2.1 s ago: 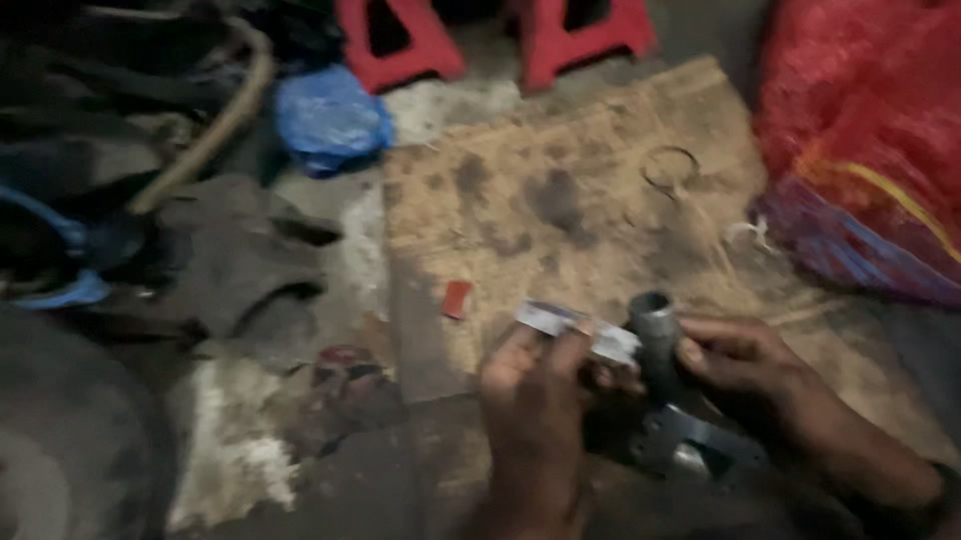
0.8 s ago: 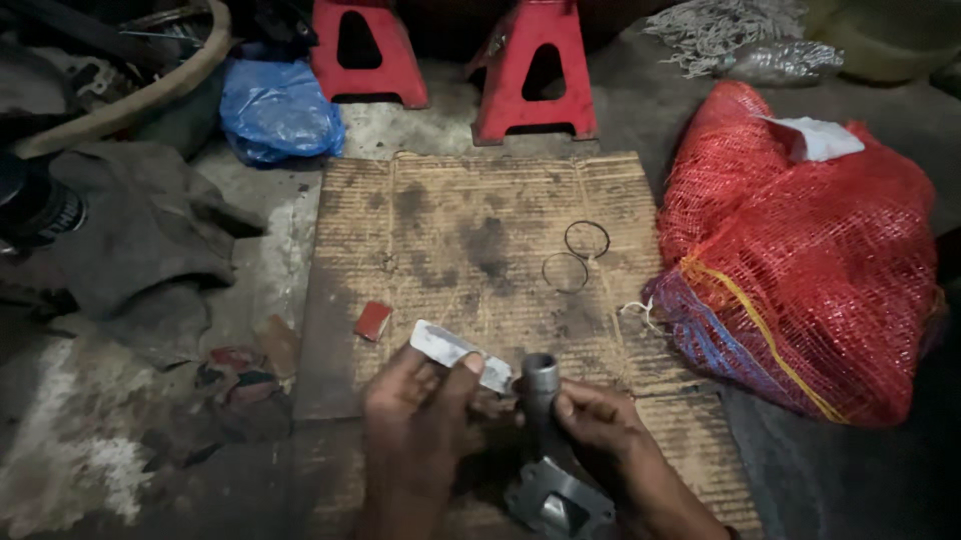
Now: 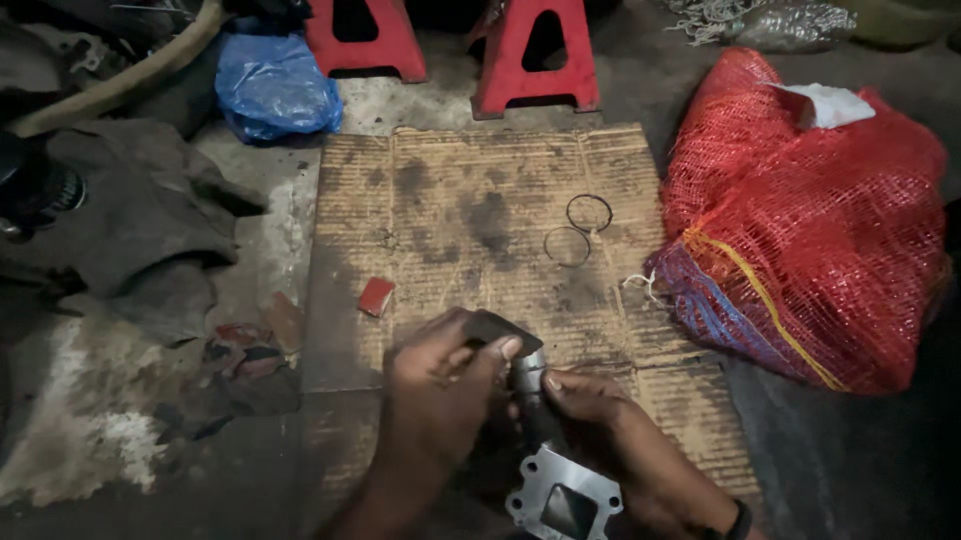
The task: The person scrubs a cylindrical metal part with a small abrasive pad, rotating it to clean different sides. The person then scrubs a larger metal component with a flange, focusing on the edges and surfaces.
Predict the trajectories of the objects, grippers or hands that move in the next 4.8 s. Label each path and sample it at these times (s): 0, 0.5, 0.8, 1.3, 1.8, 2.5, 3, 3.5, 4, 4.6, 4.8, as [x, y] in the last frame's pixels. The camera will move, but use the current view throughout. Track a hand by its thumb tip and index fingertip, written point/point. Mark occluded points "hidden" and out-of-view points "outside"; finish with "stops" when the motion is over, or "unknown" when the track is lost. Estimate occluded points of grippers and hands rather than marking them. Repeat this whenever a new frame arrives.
metal pipe with flange: [547, 438] [544, 442] [558, 436] [561, 439] [555, 446] [562, 436] [564, 431] [555, 425] [535, 419] stops
small flat gray abrasive strip: [500, 333] [511, 340] [505, 353] [492, 342] [520, 357] [511, 375] [519, 375] [517, 371] [508, 363] [522, 368] [515, 368]
left hand: [514, 353]/[520, 354] [520, 354]/[522, 349] [507, 361]/[509, 362] [513, 359]/[511, 347] [516, 369]/[516, 350] [516, 376]/[519, 369] [523, 382]/[524, 364] [529, 393]/[527, 368] [523, 398]/[523, 378] [524, 381]/[526, 367] [505, 386]/[511, 368]
right hand: [548, 392]/[520, 400] [546, 399]/[525, 396] [556, 393]/[524, 394] [559, 394]/[534, 403] [550, 403]/[527, 404] [558, 392]/[527, 399] [542, 400]/[536, 371] [542, 400]/[540, 367] stops

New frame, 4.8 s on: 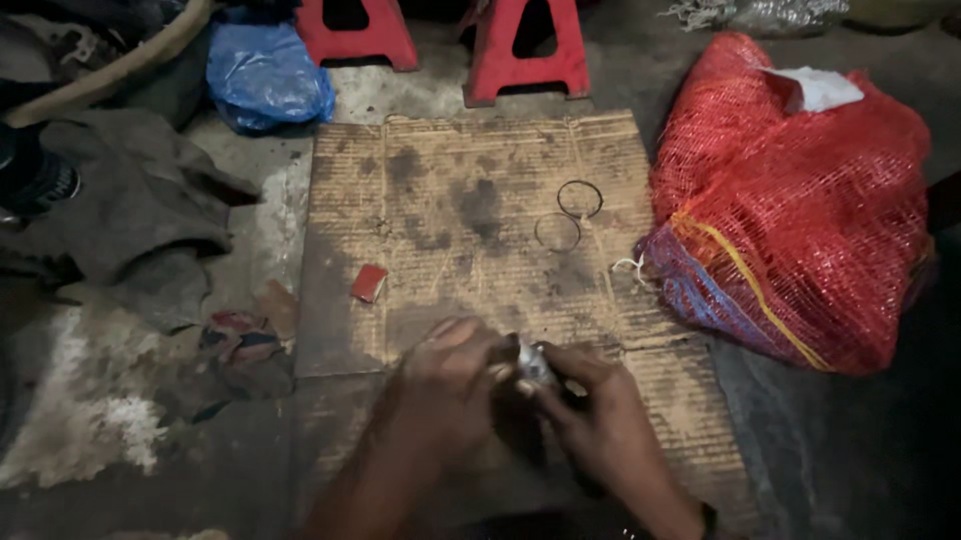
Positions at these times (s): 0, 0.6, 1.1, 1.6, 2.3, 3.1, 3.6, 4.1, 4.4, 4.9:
metal pipe with flange: [527, 405] [536, 398] [539, 382] [553, 399] [570, 391] [578, 399] [576, 403] [574, 407] stops
small flat gray abrasive strip: [500, 353] [489, 347] [481, 343] [511, 342] [519, 336] [549, 312] [557, 324] [565, 337] [564, 328] [552, 354]
left hand: [490, 371]/[496, 353] [515, 387]/[522, 353] [488, 356]/[484, 346] [520, 346]/[523, 343] [532, 347]/[531, 343] [556, 325]/[557, 325] [561, 327]/[558, 322] [568, 338]/[560, 325] [567, 336]/[563, 329] [561, 358]/[560, 349]
right hand: [535, 389]/[533, 351] [539, 393]/[540, 348] [531, 366]/[546, 337] [532, 375]/[543, 331] [585, 344]/[559, 347] [592, 342]/[572, 356] [588, 345]/[575, 357] [589, 343]/[576, 342] [600, 347]/[577, 338] [587, 355]/[574, 355]

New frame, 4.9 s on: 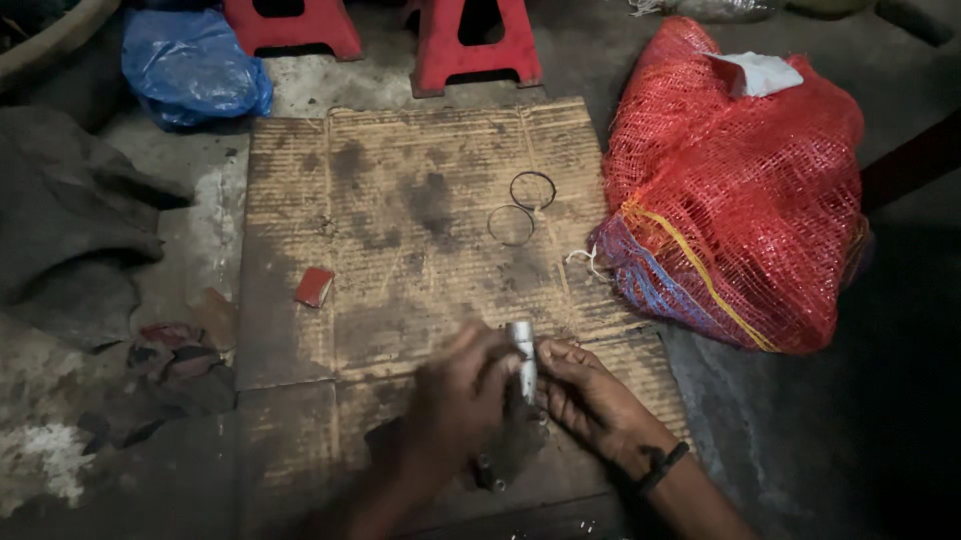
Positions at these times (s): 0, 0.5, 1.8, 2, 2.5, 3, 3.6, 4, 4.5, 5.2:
metal pipe with flange: [524, 405] [529, 404] [526, 408] [527, 408] [525, 412] [523, 417] [526, 406] [500, 388] [516, 376] [527, 376]
small flat gray abrasive strip: [502, 355] [509, 378] [491, 352] [503, 382] [471, 312] [494, 335] [448, 351] [431, 367] [475, 324] [498, 322]
left hand: [511, 359]/[509, 350] [499, 395]/[516, 377] [488, 365]/[502, 347] [492, 369]/[502, 351] [482, 322]/[484, 317] [506, 340]/[506, 338] [460, 359]/[453, 358] [448, 373]/[442, 369] [488, 335]/[482, 326] [509, 341]/[512, 331]
right hand: [541, 351]/[528, 352] [546, 350]/[529, 351] [547, 356]/[524, 358] [546, 353]/[525, 353] [543, 354]/[521, 359] [541, 358]/[520, 358] [540, 364]/[520, 362] [509, 349]/[490, 340] [533, 330]/[508, 321] [540, 324]/[520, 322]

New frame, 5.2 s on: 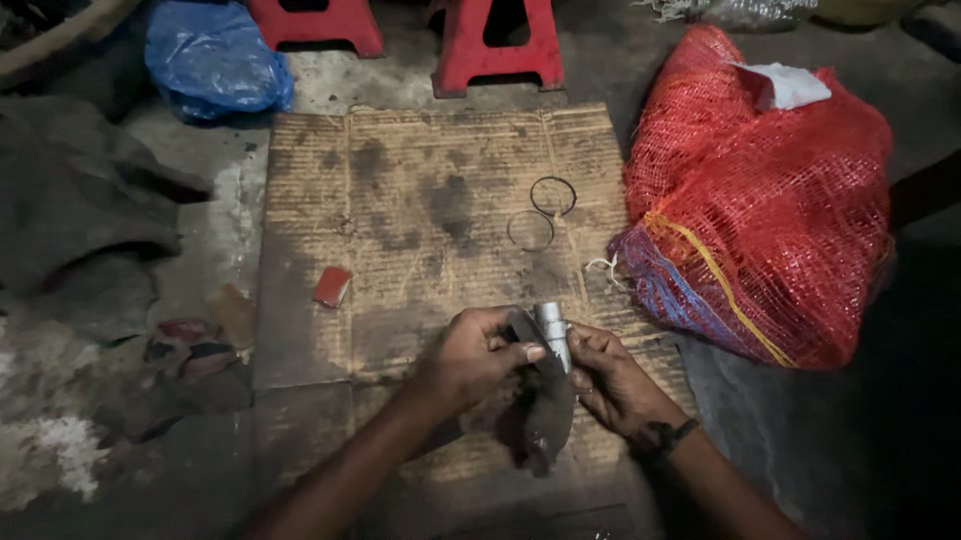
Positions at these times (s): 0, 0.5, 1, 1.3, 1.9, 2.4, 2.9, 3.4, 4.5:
small flat gray abrasive strip: [527, 333] [507, 311] [548, 355] [517, 317] [544, 376] [549, 344] [521, 326] [522, 351] [519, 400]
left hand: [538, 353]/[540, 343] [516, 323]/[517, 317] [549, 363]/[542, 348] [523, 325]/[520, 308] [552, 395]/[553, 372] [554, 351]/[545, 331] [537, 339]/[533, 334] [531, 355]/[522, 334] [528, 409]/[537, 372]

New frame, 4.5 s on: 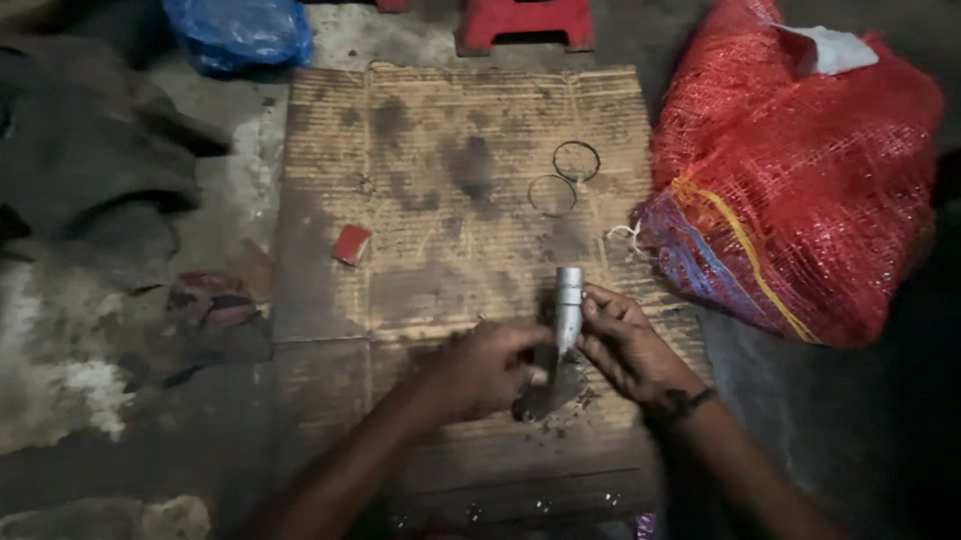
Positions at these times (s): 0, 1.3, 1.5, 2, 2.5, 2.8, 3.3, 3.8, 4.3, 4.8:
metal pipe with flange: [565, 347] [565, 347] [560, 348] [575, 357] [589, 318] [582, 320] [574, 327] [572, 333] [569, 341] [574, 341]
small flat gray abrasive strip: [538, 360] [527, 344] [509, 302] [561, 322] [480, 275] [535, 264] [553, 275] [568, 252] [582, 268] [577, 291]
left hand: [546, 368]/[556, 334] [527, 357]/[541, 340] [518, 317]/[523, 293] [568, 332]/[565, 305] [498, 279]/[492, 276] [550, 282]/[549, 272] [567, 296]/[568, 279] [578, 263]/[572, 231] [579, 287]/[579, 273] [581, 305]/[580, 296]
right hand: [585, 301]/[562, 287] [588, 303]/[565, 280] [585, 303]/[562, 279] [587, 298]/[568, 267] [616, 266]/[602, 244] [598, 269]/[580, 244] [595, 272]/[571, 245] [590, 275]/[567, 247] [594, 284]/[571, 248] [593, 288]/[571, 260]

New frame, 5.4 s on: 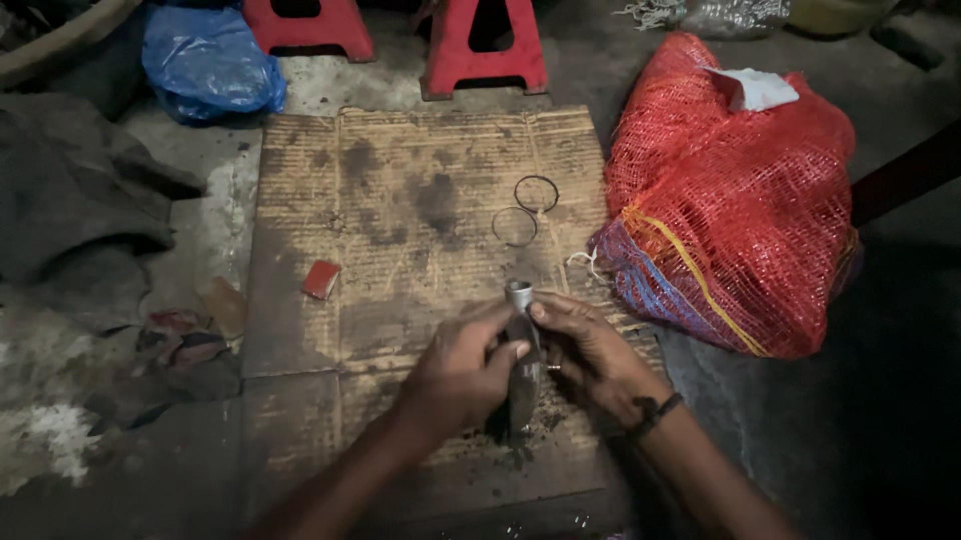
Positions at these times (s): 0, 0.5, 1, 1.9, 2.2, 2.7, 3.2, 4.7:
metal pipe with flange: [524, 368] [518, 370] [523, 364] [540, 367] [545, 362] [535, 361] stops
small flat gray abrasive strip: [518, 334] [504, 328] [519, 351] [537, 344] [532, 343] [520, 298] [527, 367] hidden
left hand: [522, 337]/[527, 307] [517, 345]/[515, 330] [530, 350]/[540, 328] [531, 345]/[550, 322] [531, 338]/[542, 317] [518, 327]/[524, 310] [525, 351]/[529, 334] [505, 383]/[518, 379]
right hand: [533, 309]/[515, 296] [529, 317]/[514, 300] [539, 316]/[521, 305] [554, 313]/[543, 315] [563, 306]/[542, 305] [553, 312]/[542, 321] [543, 314]/[531, 315] [530, 306]/[517, 311]

